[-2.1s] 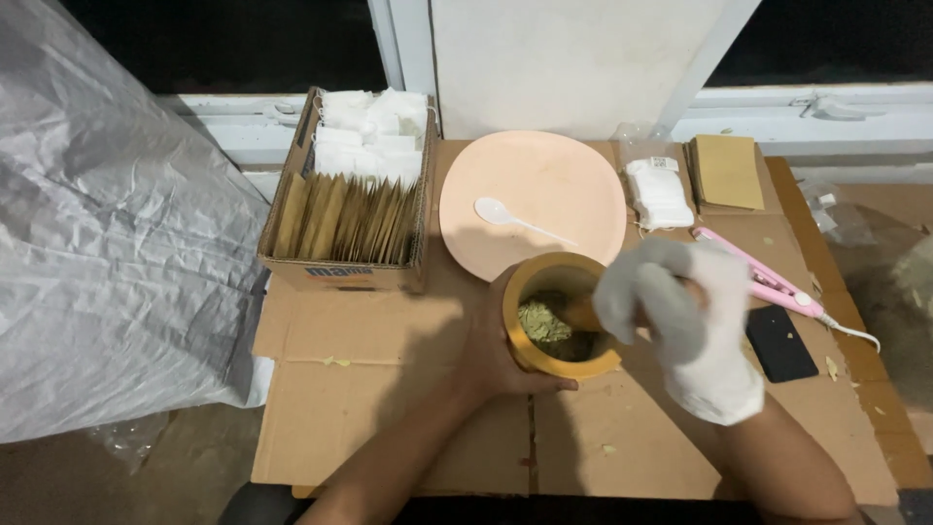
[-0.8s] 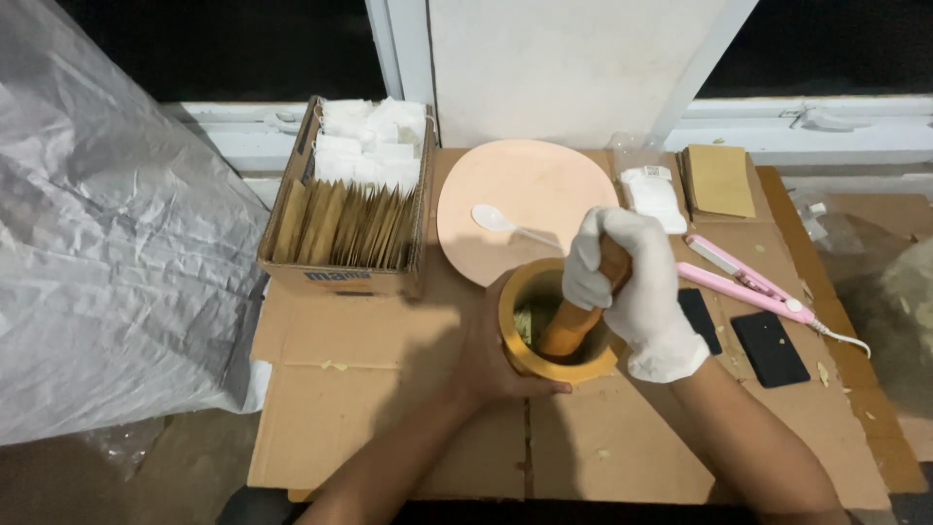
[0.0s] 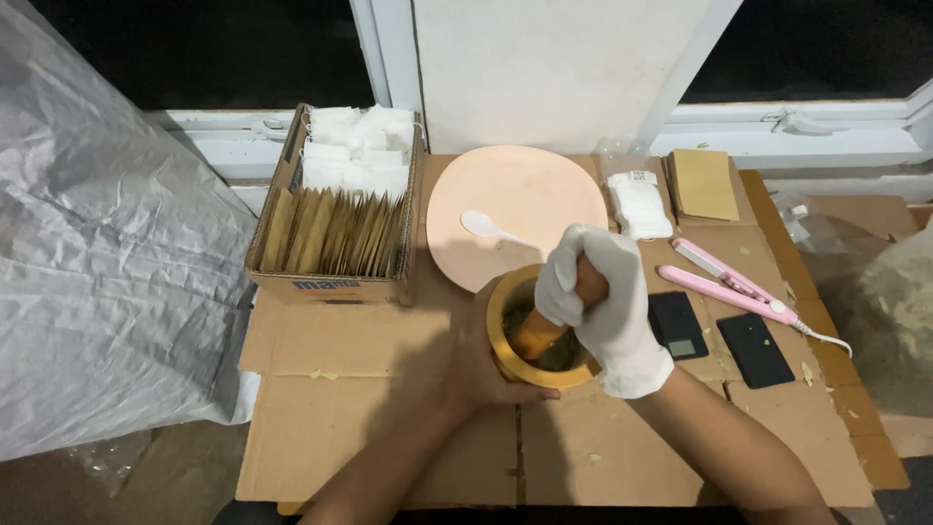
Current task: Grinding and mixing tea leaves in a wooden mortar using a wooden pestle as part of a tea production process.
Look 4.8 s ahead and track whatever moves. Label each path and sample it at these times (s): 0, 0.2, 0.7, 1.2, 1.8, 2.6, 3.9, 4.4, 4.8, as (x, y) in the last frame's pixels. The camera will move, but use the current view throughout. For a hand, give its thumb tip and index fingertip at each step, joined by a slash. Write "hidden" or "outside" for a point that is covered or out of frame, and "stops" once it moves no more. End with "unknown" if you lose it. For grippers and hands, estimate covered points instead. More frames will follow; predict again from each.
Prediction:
wooden pestle: (561, 311) (555, 327) (568, 295) (551, 368) (579, 331) (573, 356) (575, 356) (560, 308) (583, 338)
left hand: (558, 397)/(507, 273) (560, 396)/(505, 273) (562, 403)/(524, 271) (545, 363)/(514, 279) (551, 400)/(511, 279) (550, 404)/(503, 285) (558, 405)/(510, 287) (573, 393)/(514, 285) (559, 403)/(509, 283)
right hand: (601, 234)/(569, 279) (586, 297)/(564, 336) (575, 197)/(565, 233) (501, 410)/(540, 410) (588, 321)/(628, 322) (593, 392)/(570, 350) (600, 382)/(579, 336) (588, 315)/(617, 308) (603, 347)/(581, 320)

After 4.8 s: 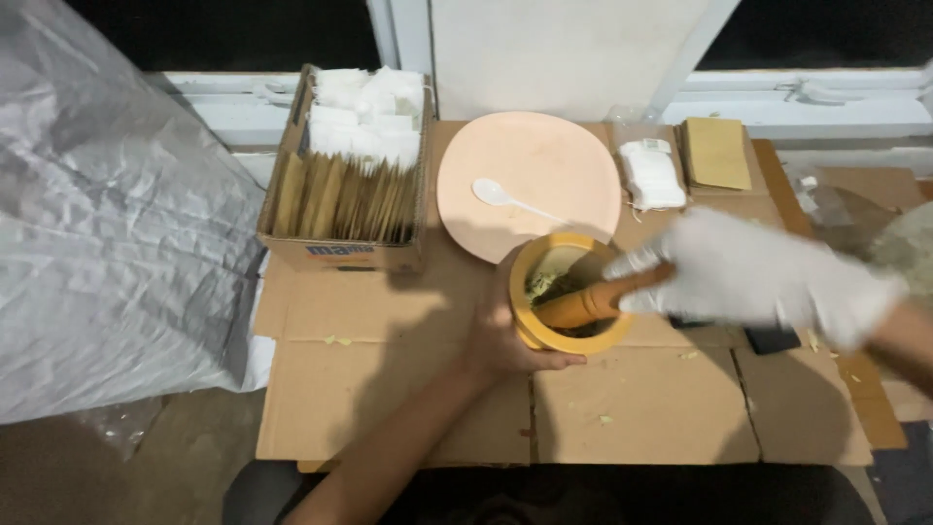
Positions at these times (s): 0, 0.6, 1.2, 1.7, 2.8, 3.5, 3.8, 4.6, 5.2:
wooden pestle: (604, 299) (577, 321) (608, 289) (596, 338) (604, 303) (578, 311) (585, 283) (596, 314) (583, 292)
yellow wooden mortar: (571, 293) (567, 296) (573, 298) (583, 314) (570, 298) stops
left hand: (580, 362)/(529, 245) (582, 354)/(525, 253) (579, 363)/(525, 249) (584, 382)/(544, 259) (583, 359)/(530, 250) (587, 351)/(525, 249) (592, 359)/(519, 255) (588, 363)/(524, 253) (585, 363)/(525, 255)
right hand: (625, 306)/(601, 282) (624, 327)/(608, 320) (631, 294)/(602, 280) (644, 374)/(618, 322) (626, 313)/(596, 294) (620, 326)/(613, 328) (585, 292)/(618, 273) (606, 333)/(618, 313) (586, 304)/(627, 304)

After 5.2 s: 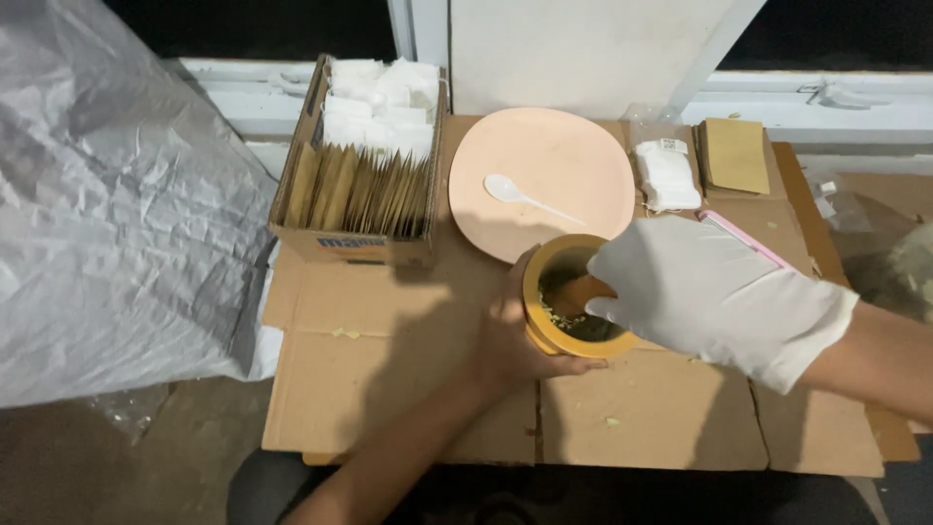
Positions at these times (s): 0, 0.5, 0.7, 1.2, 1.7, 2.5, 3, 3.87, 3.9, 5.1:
wooden pestle: (598, 290) (593, 291) (610, 303) (602, 282) (604, 288) (595, 298) (586, 297) (602, 318) (600, 317) (596, 302)
yellow wooden mortar: (583, 296) (583, 292) (583, 294) (582, 298) (582, 314) (564, 322) (560, 319) (573, 319) (571, 318) (578, 315)
left hand: (595, 363)/(540, 250) (596, 362)/(538, 246) (596, 362)/(538, 249) (596, 356)/(551, 266) (579, 387)/(552, 262) (547, 379)/(517, 267) (541, 372)/(519, 258) (580, 396)/(533, 268) (584, 394)/(534, 269) (592, 389)/(541, 268)
right hand: (600, 302)/(642, 305) (589, 302)/(634, 307) (614, 308)/(636, 310) (614, 298)/(604, 292) (604, 304)/(617, 296) (600, 303)/(623, 301) (586, 304)/(603, 289) (601, 314)/(644, 330) (610, 315)/(649, 330) (604, 304)/(638, 318)

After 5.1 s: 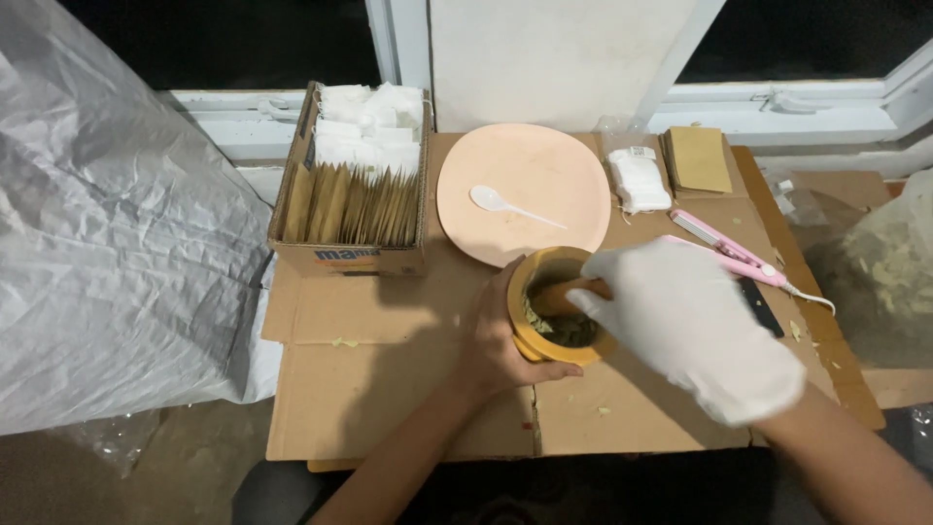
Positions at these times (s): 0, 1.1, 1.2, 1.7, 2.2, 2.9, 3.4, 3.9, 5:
wooden pestle: (580, 293) (593, 288) (590, 292) (630, 291) (604, 292) (592, 297) (592, 292) (591, 287) (587, 273)
left hand: (583, 374)/(529, 266) (582, 369)/(523, 263) (587, 368)/(520, 260) (582, 368)/(525, 260) (577, 367)/(516, 262) (578, 368)/(523, 254) (569, 370)/(533, 262) (572, 362)/(553, 265) (579, 361)/(553, 270)
right hand: (588, 294)/(619, 305) (591, 255)/(627, 283) (585, 258)/(609, 280) (619, 247)/(664, 281) (614, 218)/(648, 262) (609, 217)/(613, 272) (578, 211)/(600, 269) (566, 211)/(608, 253) (590, 239)/(616, 265)

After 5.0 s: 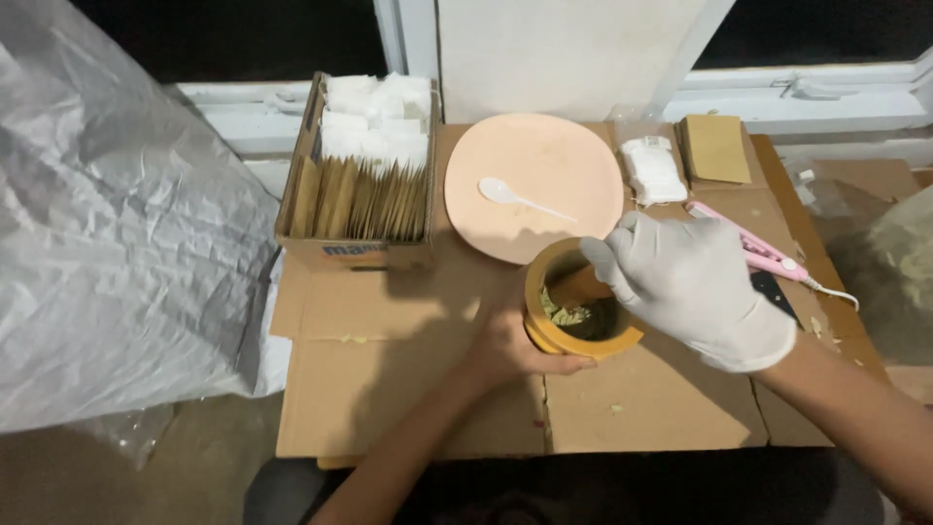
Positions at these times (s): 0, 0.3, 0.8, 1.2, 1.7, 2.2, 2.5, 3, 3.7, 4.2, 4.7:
wooden pestle: (601, 277) (600, 283) (610, 301) (611, 292) (624, 298) (634, 292) (622, 296) (608, 287) stops
right hand: (604, 242)/(632, 268) (618, 247)/(632, 278) (616, 245)/(632, 282) (587, 212)/(637, 252) (675, 214)/(656, 275) (668, 227)/(654, 274) (641, 203)/(652, 267) (619, 226)/(646, 267) (592, 244)/(622, 250) (597, 210)/(615, 256) (599, 216)/(626, 261)

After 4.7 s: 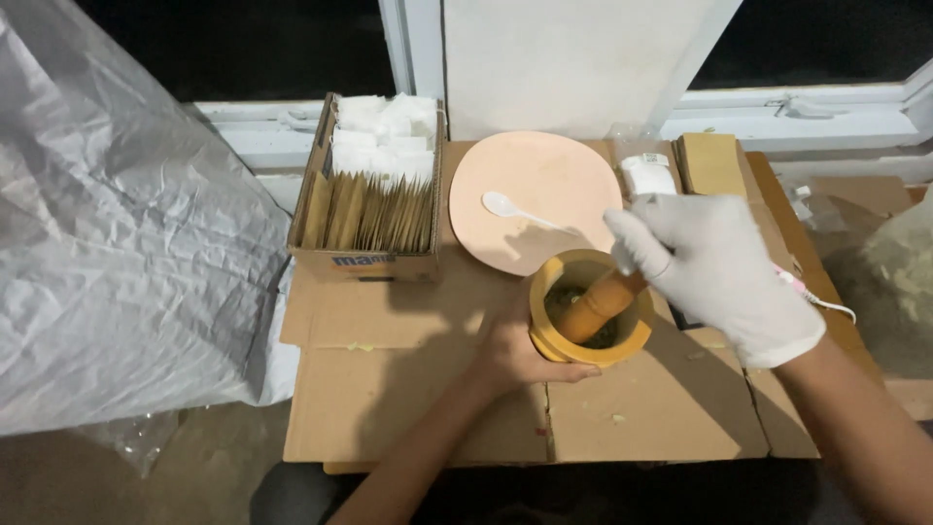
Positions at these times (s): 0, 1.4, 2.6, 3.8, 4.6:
left hand: (593, 371)/(562, 266) (593, 370)/(567, 268) (591, 371)/(556, 270) (594, 367)/(567, 280) (598, 375)/(568, 293)
right hand: (602, 226)/(628, 270) (614, 233)/(651, 289) (611, 244)/(636, 278) (588, 269)/(622, 285) (626, 204)/(640, 255)

